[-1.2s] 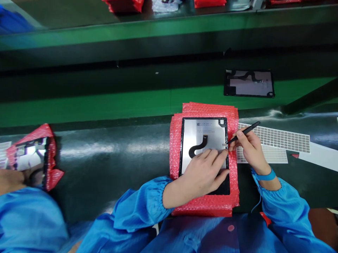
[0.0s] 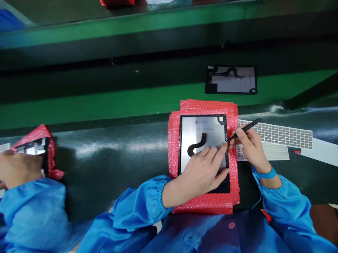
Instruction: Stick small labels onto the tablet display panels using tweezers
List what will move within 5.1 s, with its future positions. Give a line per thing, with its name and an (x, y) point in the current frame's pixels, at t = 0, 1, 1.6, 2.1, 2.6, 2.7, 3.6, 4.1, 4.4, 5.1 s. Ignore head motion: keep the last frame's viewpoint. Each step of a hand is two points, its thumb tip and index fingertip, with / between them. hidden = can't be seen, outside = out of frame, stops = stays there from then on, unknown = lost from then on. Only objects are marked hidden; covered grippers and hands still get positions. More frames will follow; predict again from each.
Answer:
black tweezers: (245, 129) (257, 139) (255, 137) (257, 134) (263, 130) (235, 132) (189, 127) stops
left hand: (229, 167)/(226, 145) (231, 167)/(226, 141) (230, 166)/(225, 142) (182, 143)/(180, 129) (184, 152)/(175, 132) (184, 155)/(173, 135) (183, 157)/(172, 138) stops
right hand: (236, 128)/(235, 133) (248, 138)/(247, 140) (245, 137)/(245, 139) (249, 133)/(248, 137) (252, 127)/(251, 132) (227, 129)/(229, 134) (176, 126)/(186, 131) stops

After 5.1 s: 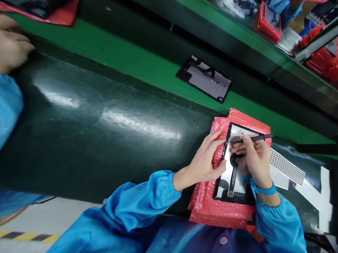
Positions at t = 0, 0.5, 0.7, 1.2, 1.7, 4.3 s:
black tweezers: (252, 139) (252, 139) (252, 139) (253, 138) (273, 160) (258, 168)
tablet display panel: (204, 79) (204, 79) (204, 79) (204, 79) (204, 79) (159, 34)
left hand: (224, 161)/(229, 140) (224, 161)/(229, 142) (223, 161)/(231, 145) (220, 159)/(230, 144) (219, 157)/(213, 163) (120, 23)/(129, 29)
right hand: (243, 133)/(237, 139) (242, 133)/(236, 139) (241, 133)/(236, 138) (245, 132)/(238, 138) (270, 155)/(260, 154) (251, 165)/(246, 158)

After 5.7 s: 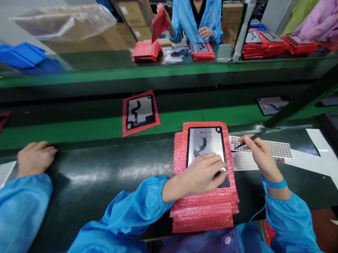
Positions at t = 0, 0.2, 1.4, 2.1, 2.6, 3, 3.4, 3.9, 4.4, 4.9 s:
black tweezers: (248, 141) (248, 136) (243, 137) (242, 136) (244, 136) (239, 134) (232, 135) stops
left hand: (226, 170)/(225, 170) (210, 139)/(209, 132) (223, 166)/(223, 156) (224, 172)/(222, 155) stops
right hand: (243, 137)/(238, 140) (243, 134)/(241, 137) (238, 134)/(239, 138) (236, 134)/(238, 138) (238, 133)/(240, 138) (235, 132)/(235, 138) (228, 133)/(228, 140) stops

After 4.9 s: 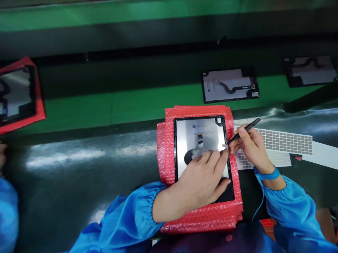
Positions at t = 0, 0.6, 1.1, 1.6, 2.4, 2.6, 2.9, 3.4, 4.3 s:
black tweezers: (245, 131) (244, 130) (266, 138) (260, 149) (259, 144) (258, 145) (258, 145) (245, 137) (187, 130)
left hand: (228, 178)/(226, 151) (229, 177)/(226, 148) (228, 175)/(225, 145) (228, 175)/(224, 146) (190, 153)/(193, 138) (181, 143)/(177, 122) (182, 143)/(169, 117) (177, 145)/(170, 122) (174, 144)/(171, 121)
right hand: (239, 128)/(236, 134) (238, 127)/(235, 133) (258, 135)/(255, 139) (251, 149)/(249, 150) (252, 142)/(252, 146) (252, 143)/(253, 145) (250, 143)/(252, 145) (233, 132)/(236, 137) (171, 129)/(186, 133)

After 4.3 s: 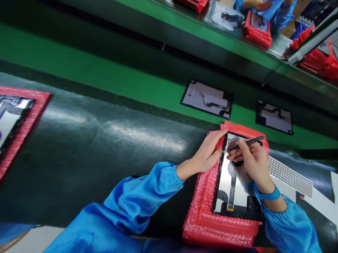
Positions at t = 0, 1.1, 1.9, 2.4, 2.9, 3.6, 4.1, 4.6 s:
black tweezers: (245, 144) (272, 164) (252, 177) (256, 184) (261, 192) (279, 176) (295, 175) (283, 164)
tablet display panel: (238, 176) (246, 183) (142, 54) (101, 53) stops
red bubble wrap sleeve: (237, 178) (246, 183) (143, 59) (102, 57) stops
tablet display panel: (207, 99) (207, 99) (207, 99) (206, 95) (202, 75) (227, 183) stops
tablet display panel: (275, 117) (275, 117) (275, 117) (275, 117) (275, 117) (228, 104) (220, 91) (172, 110)
left hand: (219, 150)/(229, 131) (231, 163)/(227, 168) (127, 34)/(125, 37) unknown
right hand: (238, 139)/(234, 144) (271, 159)/(261, 158) (245, 178)/(240, 170) unknown

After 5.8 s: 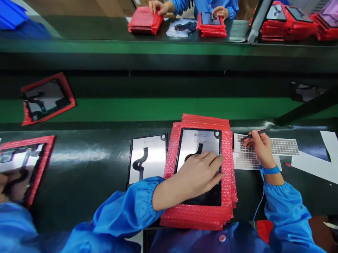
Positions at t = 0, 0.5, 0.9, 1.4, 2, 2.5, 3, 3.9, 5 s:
black tweezers: (256, 134) (244, 142) (236, 146) (239, 145) (238, 146) (238, 149) (238, 150) (254, 154) (253, 149)
left hand: (225, 174)/(224, 164) (223, 161)/(224, 153) (214, 154)/(217, 158) (216, 158)/(219, 157) (215, 173)/(219, 162) (219, 172)/(219, 163) (218, 172)/(219, 162) (219, 169)/(219, 154) (179, 154)/(180, 146)
right hand: (253, 129)/(250, 134) (243, 138)/(239, 144) (233, 143)/(230, 146) (237, 141)/(234, 144) (235, 142)/(233, 147) (233, 146)/(231, 150) (233, 146)/(231, 151) (247, 153)/(247, 155) (247, 147)/(249, 151)

